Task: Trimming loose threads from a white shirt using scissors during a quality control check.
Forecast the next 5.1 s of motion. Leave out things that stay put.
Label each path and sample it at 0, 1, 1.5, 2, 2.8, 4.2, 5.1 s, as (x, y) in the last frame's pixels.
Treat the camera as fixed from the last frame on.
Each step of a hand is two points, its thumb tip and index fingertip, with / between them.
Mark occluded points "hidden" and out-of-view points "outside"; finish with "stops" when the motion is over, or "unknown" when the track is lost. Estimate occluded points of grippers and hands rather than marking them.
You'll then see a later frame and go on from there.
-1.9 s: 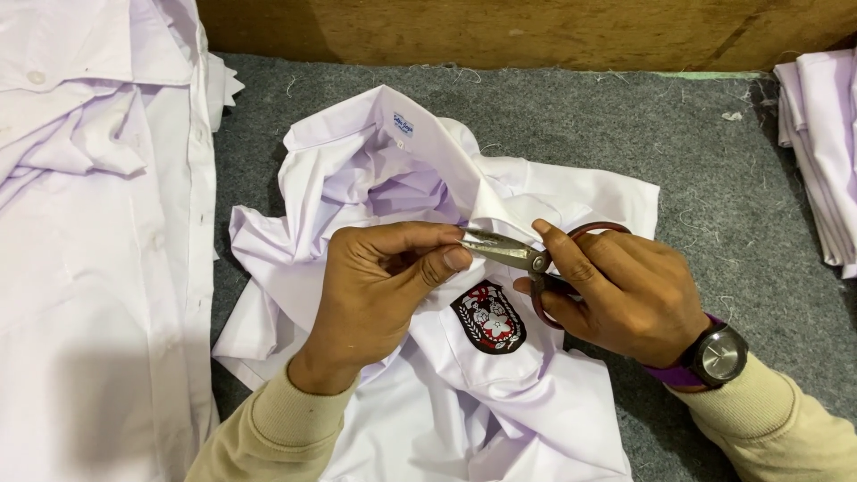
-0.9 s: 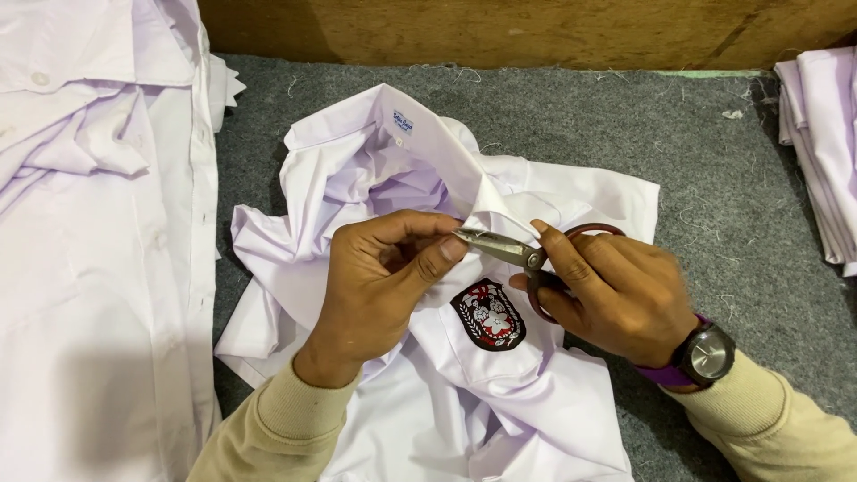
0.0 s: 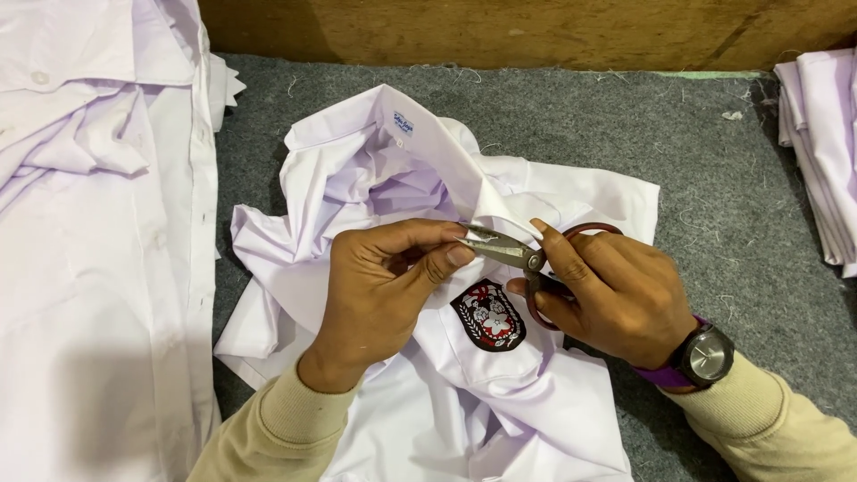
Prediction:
red-handled scissors: (538, 262) (528, 271) (686, 140) (688, 149) (728, 163) stops
white shirt with pocket badge: (428, 315) (431, 314) (432, 314) (430, 309) (448, 318) (475, 306) (473, 319)
left hand: (468, 253)/(466, 232) (457, 247)/(460, 226) (437, 228)/(447, 227) (315, 154)/(328, 136) (413, 196)/(401, 145) (320, 152)/(310, 145) (377, 196)/(382, 149)
right hand: (519, 287)/(541, 230) (512, 296)/(525, 235) (668, 162)/(695, 107) (665, 162)/(690, 129) (526, 278)/(566, 181) (708, 143)/(727, 135) (630, 213)/(604, 203)

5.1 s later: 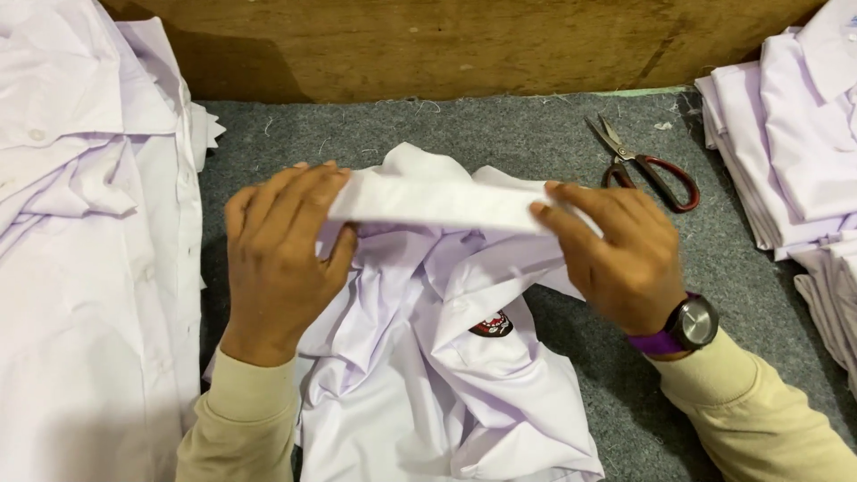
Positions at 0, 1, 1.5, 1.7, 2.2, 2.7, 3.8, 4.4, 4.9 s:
white shirt with pocket badge: (435, 321) (437, 311) (438, 300) (436, 303) (431, 309) (429, 312) (428, 316) (422, 326) (421, 330)
left hand: (344, 219)/(344, 178) (297, 185)/(294, 178) (306, 194)/(279, 192) (341, 221)/(318, 212) (393, 231)/(393, 225) (380, 208)/(354, 228) (375, 211)/(379, 212) (445, 259)/(443, 251) (450, 261)/(458, 255)
right hand: (562, 216)/(539, 210) (648, 140)/(639, 145) (617, 166)/(628, 157) (602, 170)/(600, 143) (518, 245)/(543, 224) (561, 207)/(570, 167) (550, 206)/(543, 199) (488, 277)/(480, 253) (457, 261)/(464, 277)

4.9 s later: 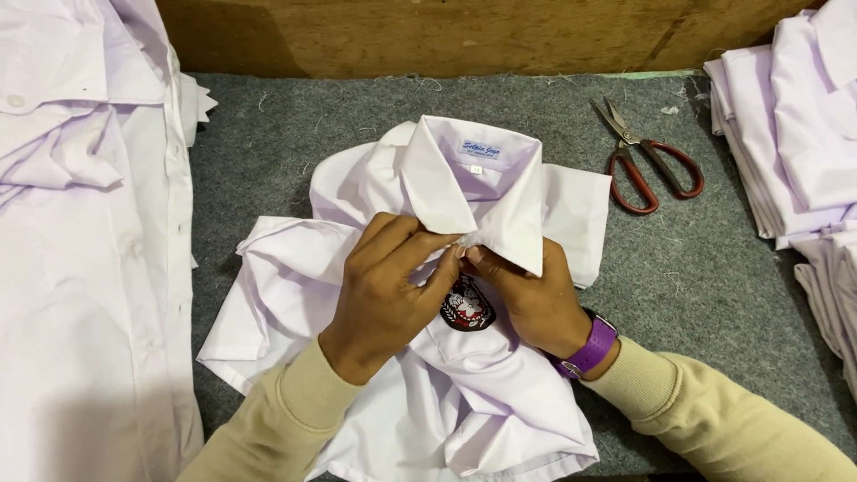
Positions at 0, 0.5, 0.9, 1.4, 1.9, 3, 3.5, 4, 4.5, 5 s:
left hand: (449, 242)/(458, 236) (450, 246)/(459, 248) (456, 242)/(456, 245) (453, 247)/(453, 247) (456, 243)/(449, 252) (441, 243)/(454, 234) (460, 257)/(459, 243) (469, 250)/(458, 238) (458, 249)/(462, 242) (466, 249)/(469, 241)
right hand: (456, 243)/(463, 259) (448, 241)/(455, 262) (450, 239)/(454, 256) (477, 255)/(471, 242) (471, 251)/(471, 255) (466, 253)/(459, 251) (480, 268)/(494, 242) (494, 257)/(493, 260) (486, 267)/(482, 244) (484, 264)/(487, 239)

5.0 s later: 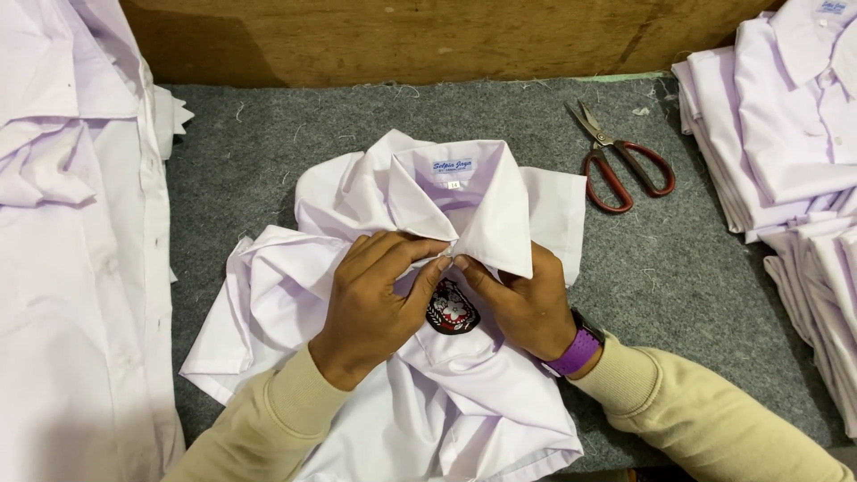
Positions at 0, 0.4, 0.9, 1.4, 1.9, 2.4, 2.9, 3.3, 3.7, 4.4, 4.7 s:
left hand: (444, 254)/(447, 247) (438, 257)/(446, 249) (447, 265)/(450, 256) (444, 254)/(448, 254) (441, 253)/(449, 272) (436, 253)/(444, 273) (433, 260)/(442, 266) (432, 268)/(444, 266) (433, 269)/(435, 271) (431, 276)/(412, 241) (432, 281)/(425, 217)
right hand: (465, 267)/(467, 243) (458, 261)/(475, 288) (466, 270)/(469, 246) (460, 276)/(468, 246) (461, 279)/(464, 262) (454, 279)/(453, 257) (458, 271)/(452, 256) (453, 278)/(449, 257) (453, 280)/(449, 263) (507, 265)/(501, 281) (473, 264)/(478, 256)

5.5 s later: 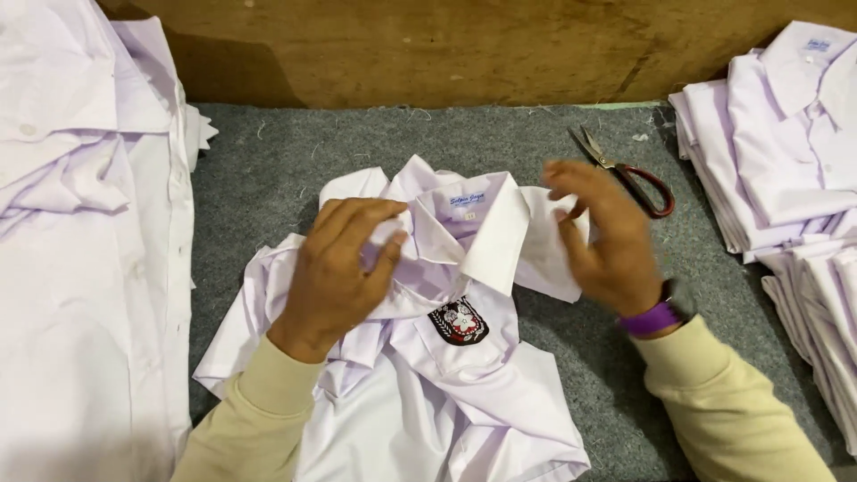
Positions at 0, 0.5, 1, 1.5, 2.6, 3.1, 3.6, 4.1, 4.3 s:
left hand: (403, 235)/(409, 206) (453, 300)/(454, 271) (453, 292)/(440, 291) (447, 296)/(433, 295) (420, 288)/(411, 294) (403, 268)/(400, 283) (457, 317)/(450, 275) (387, 250)/(389, 255) (373, 248)/(387, 238)
right hand: (563, 204)/(546, 181) (493, 288)/(486, 267) (480, 291)/(475, 290) (474, 297)/(465, 297) (462, 301)/(466, 308) (452, 308)/(463, 295) (462, 314)/(455, 298) (446, 335)/(437, 324) (440, 344)/(432, 332)

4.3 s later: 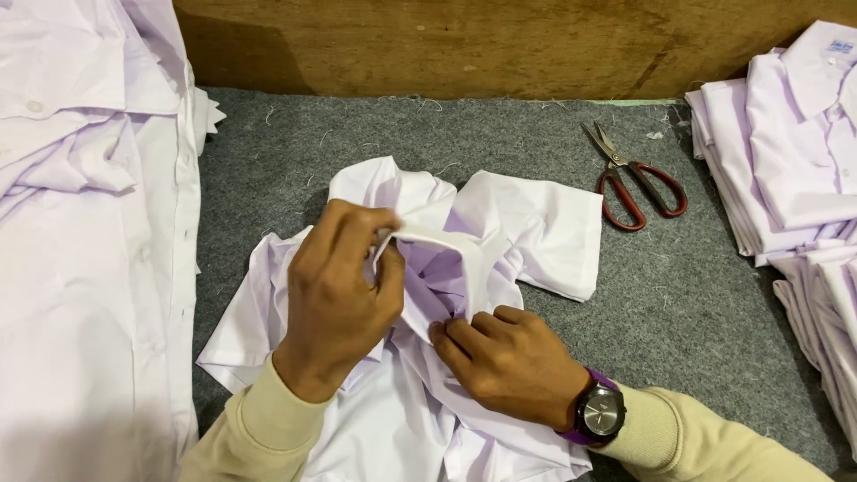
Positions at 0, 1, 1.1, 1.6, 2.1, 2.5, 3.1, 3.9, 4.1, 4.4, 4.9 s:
left hand: (384, 240)/(399, 231) (351, 241)/(379, 229) (343, 242)/(374, 231) (385, 258)/(380, 205) (395, 249)/(391, 225) (454, 308)/(443, 265) (442, 302)/(443, 271) (416, 281)/(409, 254) (426, 293)/(416, 244) (441, 301)/(440, 283) (392, 258)/(423, 260)
right hand: (447, 340)/(439, 327) (432, 334)/(474, 335) (434, 334)/(475, 337) (483, 290)/(500, 277) (488, 281)/(482, 252) (458, 299)/(464, 282) (466, 300)/(471, 287) (462, 299)/(462, 271) (463, 297)/(463, 278) (462, 300)/(456, 289) (466, 294)/(466, 283)

